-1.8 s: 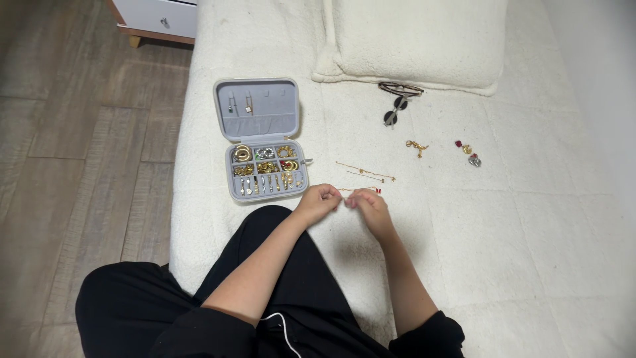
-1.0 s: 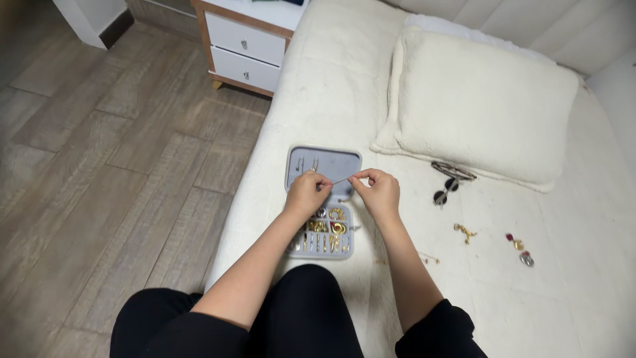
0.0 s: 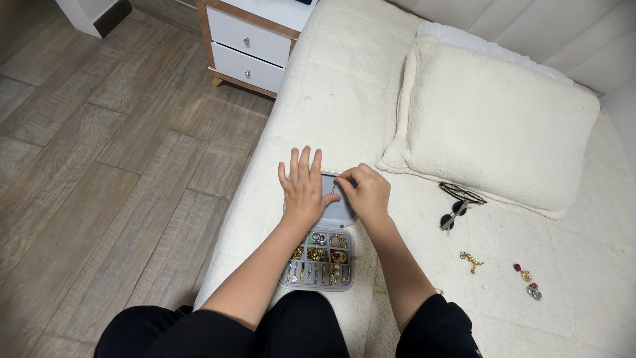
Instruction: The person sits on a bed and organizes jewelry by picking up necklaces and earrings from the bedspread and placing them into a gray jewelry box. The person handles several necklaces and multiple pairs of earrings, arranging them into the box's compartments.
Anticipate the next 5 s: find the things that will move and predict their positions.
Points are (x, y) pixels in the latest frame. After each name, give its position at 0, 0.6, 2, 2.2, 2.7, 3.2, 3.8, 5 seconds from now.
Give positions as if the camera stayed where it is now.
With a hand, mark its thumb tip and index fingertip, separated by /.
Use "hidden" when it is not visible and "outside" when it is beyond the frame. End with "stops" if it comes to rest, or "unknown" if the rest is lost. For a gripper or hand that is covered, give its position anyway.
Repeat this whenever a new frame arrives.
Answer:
gold necklace with red square pendant: (333, 188) (332, 187) (336, 208) (334, 203) (331, 202) (330, 193) stops
gold necklace with red butterfly pendant: (416, 303) (416, 303) (416, 303) (416, 303) (416, 303) (416, 303) (409, 300) (424, 346)
left hand: (337, 197)/(319, 152) (328, 184)/(326, 169) (314, 207)/(313, 205) (319, 209)/(315, 205) (318, 217)/(315, 218) (302, 214)/(304, 209) (380, 321)/(384, 315) (389, 286)/(395, 270)
right hand: (338, 179)/(343, 179) (348, 180)/(352, 183) (342, 251)/(343, 248) (347, 227)/(347, 223) (342, 209)/(338, 203) (347, 240)/(340, 228) (423, 312)/(422, 306) (411, 284)/(411, 281)

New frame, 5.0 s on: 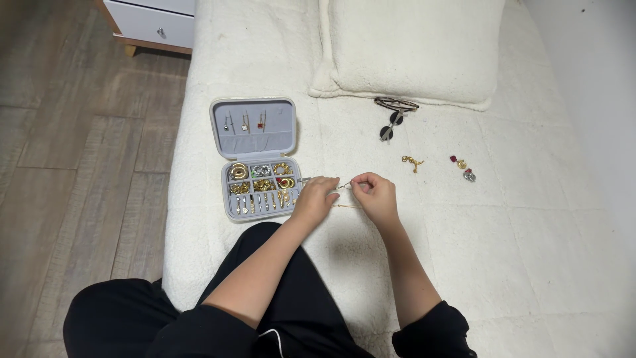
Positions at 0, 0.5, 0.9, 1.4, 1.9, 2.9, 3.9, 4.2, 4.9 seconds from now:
gold necklace with small charms: (345, 185) (341, 190) (323, 192) (300, 186) (291, 187) (283, 187) (279, 183) (280, 181) (278, 158)
left hand: (335, 195)/(339, 180) (338, 195)/(338, 194) (323, 179)/(321, 180) (297, 175)/(297, 176) (282, 181)/(286, 178) (275, 174)/(276, 174) (275, 180)/(277, 175) (282, 185)/(280, 170) (272, 162)/(273, 159)
right hand: (353, 187)/(353, 184) (348, 187)/(348, 184) (326, 195)/(324, 189) (304, 187)/(300, 188) (298, 190)/(294, 185) (292, 191)/(289, 186) (280, 192)/(276, 183) (279, 188)/(274, 185) (287, 161)/(284, 158)

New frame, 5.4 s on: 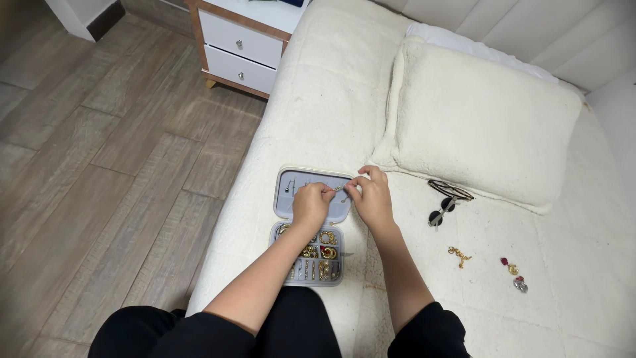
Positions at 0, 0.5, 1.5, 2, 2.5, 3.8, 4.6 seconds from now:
left hand: (333, 194)/(331, 194) (333, 189)/(328, 196) (331, 191)/(330, 202) (329, 190)/(328, 200) (330, 193)/(329, 204) (337, 190)/(330, 197) (334, 211)/(329, 214)
right hand: (347, 185)/(351, 187) (343, 178)/(347, 181) (345, 180)/(348, 183) (342, 176)/(348, 179) (345, 179)/(356, 171) (344, 185)/(347, 175) (341, 205)/(348, 185)

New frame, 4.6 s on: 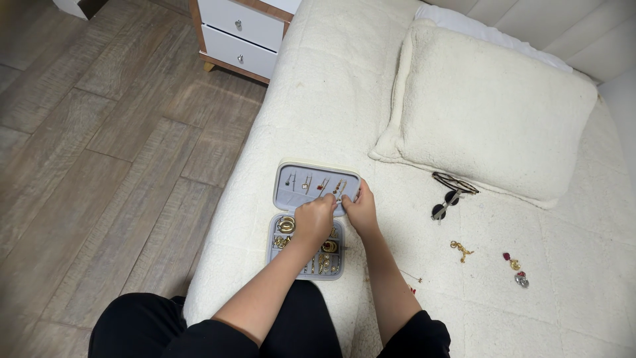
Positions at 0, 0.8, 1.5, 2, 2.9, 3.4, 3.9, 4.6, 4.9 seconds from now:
gold necklace with red butterfly pendant: (411, 289) (411, 289) (390, 289) (376, 312) (349, 301) (349, 295) (332, 276) (328, 278) (327, 288)
left hand: (335, 204)/(330, 207) (306, 232)/(312, 220) (344, 310)/(343, 314) (350, 305)/(353, 302) (341, 277)/(347, 279) (334, 272)/(339, 273) (319, 262)/(320, 259) (338, 250)/(342, 250) (336, 261)/(336, 259)
right hand: (342, 197)/(350, 177) (361, 230)/(359, 217) (402, 287)/(410, 283) (391, 293)/(391, 288) (368, 279)/(366, 263) (374, 264)/(368, 256) (351, 245)/(344, 245) (340, 246)/(337, 243) (344, 264)/(337, 252)

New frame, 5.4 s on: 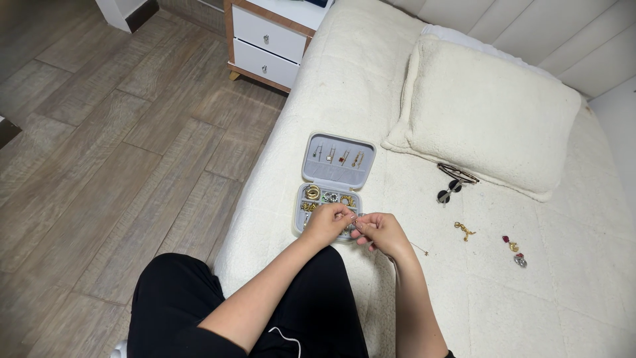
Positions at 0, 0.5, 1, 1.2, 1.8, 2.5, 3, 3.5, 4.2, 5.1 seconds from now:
gold necklace with red butterfly pendant: (355, 220) (348, 193) (346, 167) (345, 165) (343, 172) (343, 173) (341, 172) hidden hidden hidden
thin silver necklace with small pendant: (419, 249) (419, 249) (419, 249) (419, 249) (419, 249) (419, 249) (417, 238) (422, 244) (535, 251) hidden
chunky gold chain bracelet: (464, 230) (464, 230) (464, 230) (464, 230) (464, 230) (464, 230) (464, 230) (464, 230) (464, 230) (397, 243)
left hand: (352, 218)/(352, 218) (331, 194)/(334, 194) (327, 164)/(326, 168) (324, 164)/(325, 167) (323, 168)/(319, 167) (319, 168)/(318, 171) (325, 172)/(323, 171) (326, 175)/(330, 167) (386, 308)/(411, 279) (399, 246)/(402, 242)
right hand: (357, 226)/(355, 224) (363, 197)/(362, 198) (359, 165)/(357, 168) (360, 164)/(358, 169) (357, 175)/(357, 173) (360, 180)/(356, 177) (424, 256)/(431, 250) (432, 254)/(433, 257) (549, 253)/(547, 253) (406, 248)/(400, 247)

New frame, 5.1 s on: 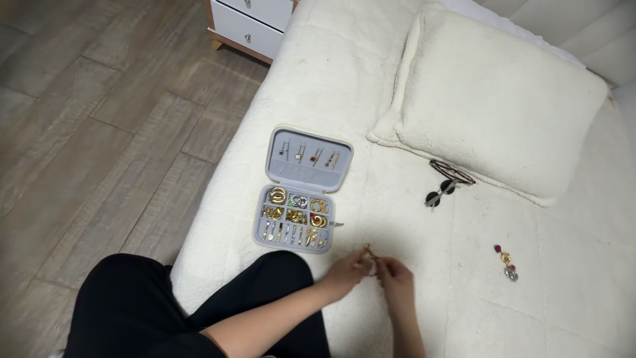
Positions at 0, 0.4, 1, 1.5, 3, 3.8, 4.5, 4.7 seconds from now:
chunky gold chain bracelet: (372, 256) (316, 245) (297, 227) (282, 248) (315, 219) (314, 209) (308, 209) (301, 205)
left hand: (371, 264)/(376, 258) (308, 228)/(314, 230) (270, 214)/(273, 199) (281, 234)/(286, 219) (271, 208)/(275, 204) (266, 200)/(265, 203) (281, 210)/(277, 209) (284, 207)/(280, 209)
right hand: (380, 265)/(374, 262) (319, 253)/(318, 255) (316, 242)/(316, 246) (280, 242)/(282, 240) (350, 237)/(350, 230) (351, 229)/(352, 227) (322, 222)/(324, 217) (310, 218)/(311, 210)

